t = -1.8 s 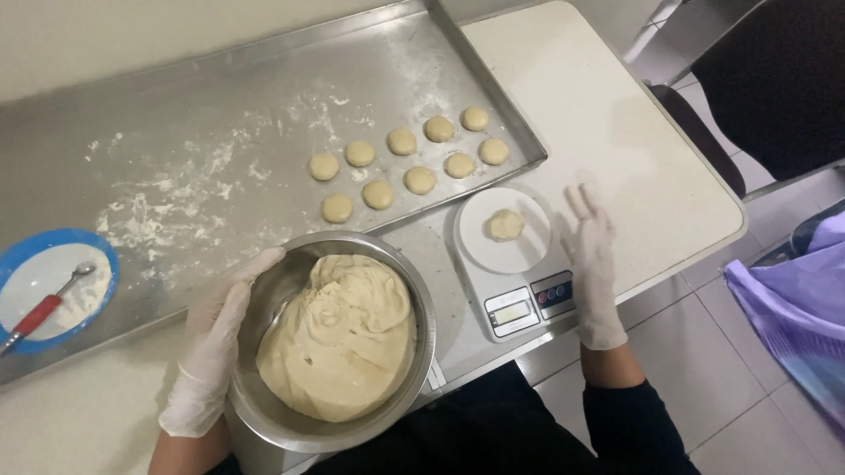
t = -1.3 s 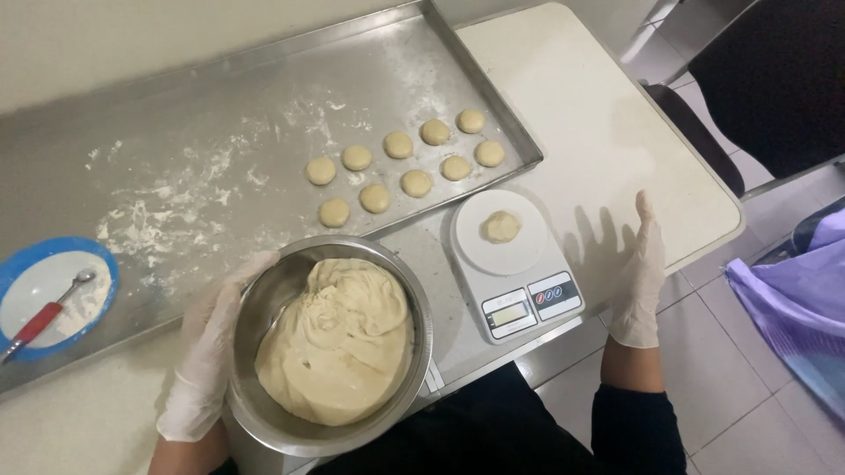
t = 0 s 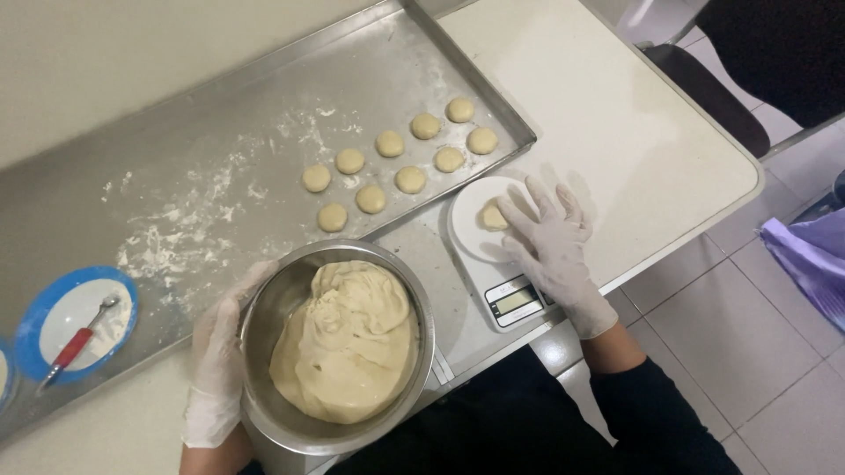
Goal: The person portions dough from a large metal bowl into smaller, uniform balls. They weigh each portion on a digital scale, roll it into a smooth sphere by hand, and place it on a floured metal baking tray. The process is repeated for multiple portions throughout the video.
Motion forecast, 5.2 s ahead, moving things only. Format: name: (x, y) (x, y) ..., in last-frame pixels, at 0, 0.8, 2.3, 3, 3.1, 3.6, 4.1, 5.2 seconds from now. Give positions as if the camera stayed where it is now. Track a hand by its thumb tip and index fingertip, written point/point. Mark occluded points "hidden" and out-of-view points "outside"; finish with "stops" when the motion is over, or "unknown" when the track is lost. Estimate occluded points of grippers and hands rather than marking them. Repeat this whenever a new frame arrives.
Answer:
small pale dough portion: (496, 215) (496, 215) hidden hidden hidden (517, 194) (334, 253) (208, 339)
left hand: (231, 296)/(268, 267) (226, 297)/(263, 272) (229, 294)/(263, 270) (229, 299)/(263, 269) (230, 301)/(263, 271) (216, 309)/(249, 267) (188, 298)/(282, 259) (114, 330)/(216, 274)
right hand: (505, 243)/(499, 202) (621, 191)/(634, 162) (513, 218)/(492, 194) (498, 221)/(490, 207) (500, 228)/(489, 211) (506, 193)/(503, 179) (336, 271)/(314, 223) (249, 389)/(184, 347)

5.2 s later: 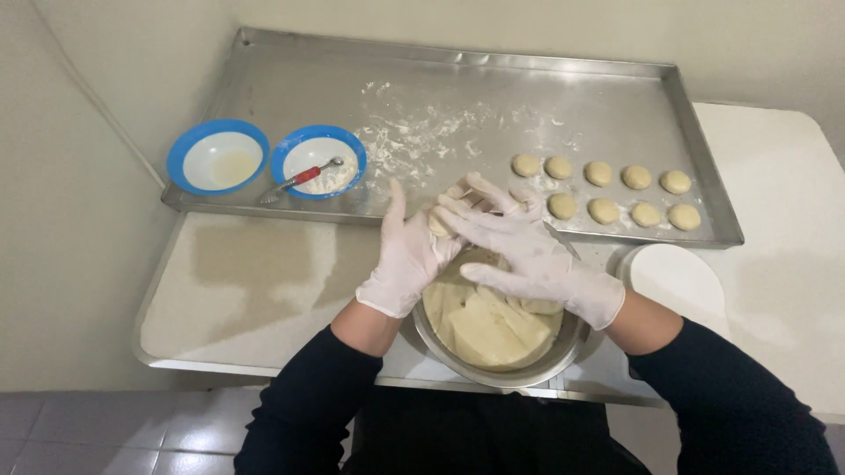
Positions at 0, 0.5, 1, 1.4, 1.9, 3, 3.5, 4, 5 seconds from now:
small pale dough portion: (445, 220) (462, 231) (462, 238) (460, 244) (463, 248) (468, 246) (467, 256) (464, 253) (471, 259)
left hand: (385, 174)/(469, 180) (405, 200)/(490, 196) (415, 209)/(480, 204) (419, 206)/(497, 205) (418, 209)/(498, 203) (422, 209)/(494, 203) (418, 221)/(496, 209) (417, 210)/(493, 199) (426, 207)/(507, 198)
right hand: (462, 274)/(441, 214) (479, 286)/(464, 219) (455, 297)/(466, 215) (477, 295)/(454, 229) (469, 315)/(460, 239) (470, 304)/(467, 232) (489, 304)/(471, 234) (456, 336)/(457, 255) (468, 316)/(458, 254)

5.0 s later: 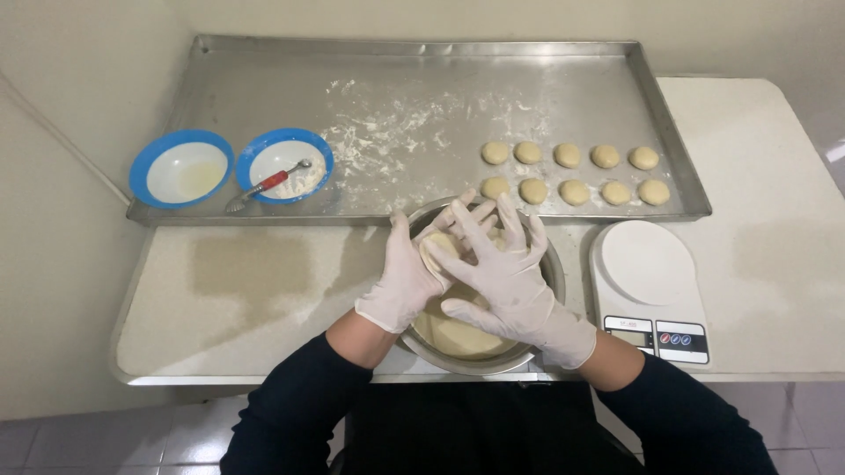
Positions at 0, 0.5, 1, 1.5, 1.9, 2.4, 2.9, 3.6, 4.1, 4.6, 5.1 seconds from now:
small pale dough portion: (440, 252) (434, 247) (434, 247) (436, 244) (460, 216) (482, 223) (498, 222) (432, 249) (426, 244) (437, 244) (426, 249)
left hand: (392, 204)/(472, 188) (383, 206)/(461, 186) (384, 205)/(465, 188) (398, 200)/(470, 198) (394, 191)/(464, 191) (397, 192)/(489, 203) (398, 196)/(474, 208) (384, 193)/(460, 182) (375, 182)/(457, 174) (357, 204)/(435, 166) (371, 199)/(443, 173)
right hand: (439, 309)/(424, 248) (440, 314)/(427, 249) (450, 305)/(442, 233) (436, 307)/(419, 263) (473, 258)/(465, 199) (474, 256)/(473, 195) (480, 255)/(492, 199) (427, 271)/(423, 225) (432, 283)/(417, 213) (427, 269)/(438, 210) (414, 268)/(405, 240)

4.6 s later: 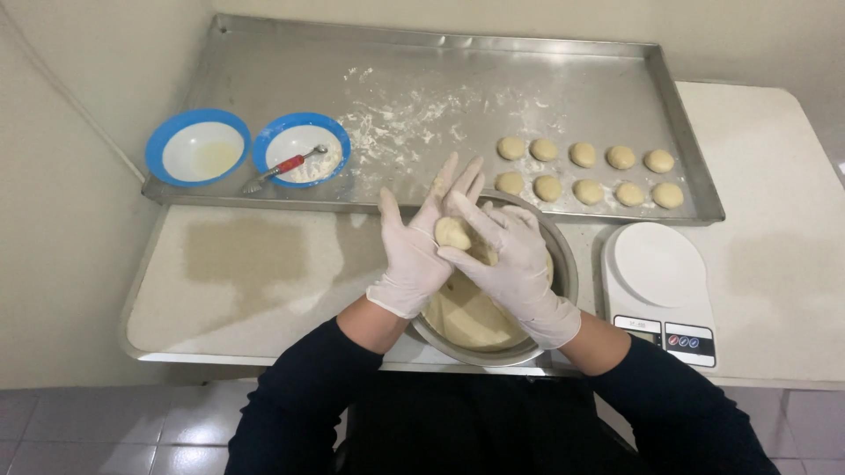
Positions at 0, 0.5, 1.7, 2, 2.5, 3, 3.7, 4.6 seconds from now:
small pale dough portion: (453, 234) (441, 238) (463, 249) (449, 232) (445, 231) (459, 237) (434, 244) (445, 240)
left hand: (375, 189)/(454, 156) (389, 186)/(461, 164) (420, 181)/(475, 207) (389, 194)/(459, 191) (379, 193)/(470, 172) (392, 189)/(469, 189) (387, 197)/(459, 187) (403, 193)/(468, 192)
right hand: (441, 259)/(455, 200) (428, 257)/(421, 228) (463, 283)/(438, 242) (466, 267)/(449, 193) (443, 298)/(447, 215) (450, 270)/(453, 207) (439, 264)/(435, 240) (445, 254)/(451, 211)

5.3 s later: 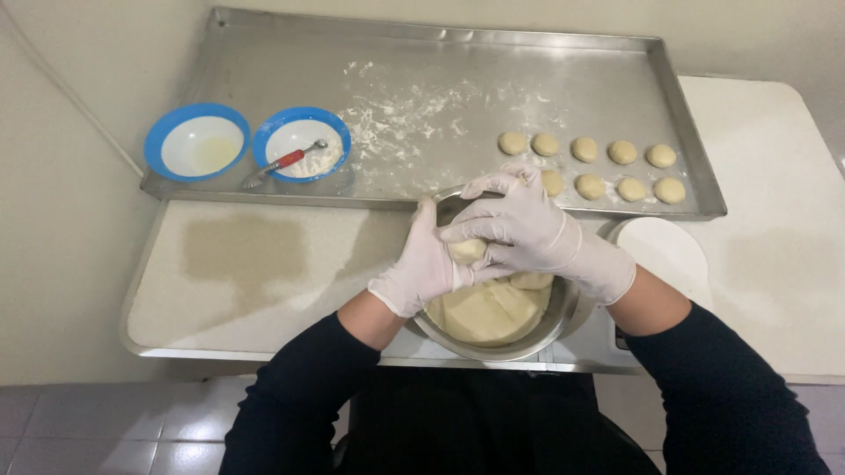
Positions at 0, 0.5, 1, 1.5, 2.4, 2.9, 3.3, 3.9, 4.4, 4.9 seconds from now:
small pale dough portion: (466, 247) (436, 233) (434, 229) (440, 228) (443, 233) (442, 225) (442, 232) (440, 231) (446, 233) (450, 241)
left hand: (424, 179)/(474, 221) (391, 183)/(463, 171) (376, 179)/(461, 146) (373, 184)/(467, 150) (384, 189)/(472, 150) (377, 185)/(460, 151) (376, 181)/(464, 151) (375, 185)/(463, 154) (390, 181)/(482, 158) (404, 185)/(479, 189)
right hand: (466, 273)/(452, 237) (428, 257)/(422, 213) (432, 306)/(433, 228) (437, 303)/(438, 224) (449, 290)/(451, 213) (438, 291)/(434, 223) (444, 283)/(439, 212) (439, 289)/(433, 219) (447, 275)/(455, 198) (446, 294)/(431, 219)

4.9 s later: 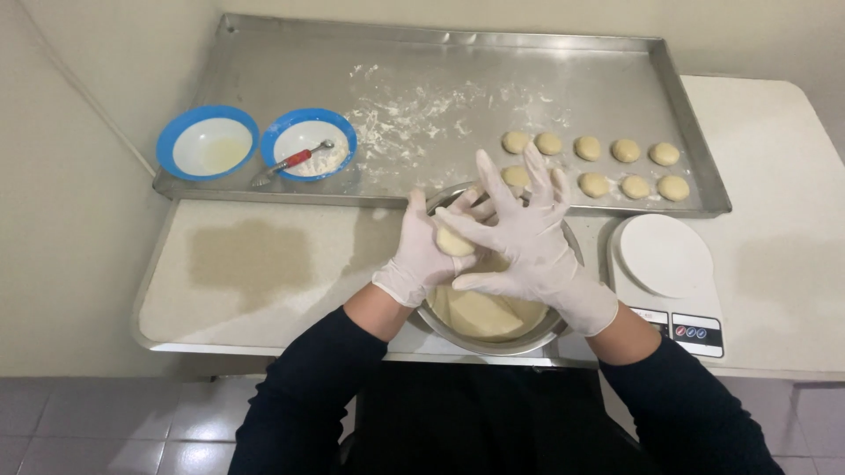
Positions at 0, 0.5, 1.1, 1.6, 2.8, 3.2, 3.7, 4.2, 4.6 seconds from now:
small pale dough portion: (456, 237) (447, 225) (447, 221) (448, 223) (446, 226) (442, 225) (460, 236) (454, 231) (450, 224)
left hand: (410, 183)/(484, 186) (397, 186)/(476, 159) (390, 180)/(475, 158) (401, 173)/(475, 164) (388, 171)/(483, 149) (379, 184)/(473, 147) (419, 177)/(504, 179) (408, 174)/(500, 172) (409, 171)/(484, 160)
right hand: (451, 289)/(437, 215) (444, 284)/(441, 210) (442, 283)/(439, 212) (453, 262)/(462, 188) (477, 268)/(466, 210) (456, 292)/(458, 217) (471, 279)/(461, 197) (465, 267)/(463, 194) (451, 293)/(447, 228)

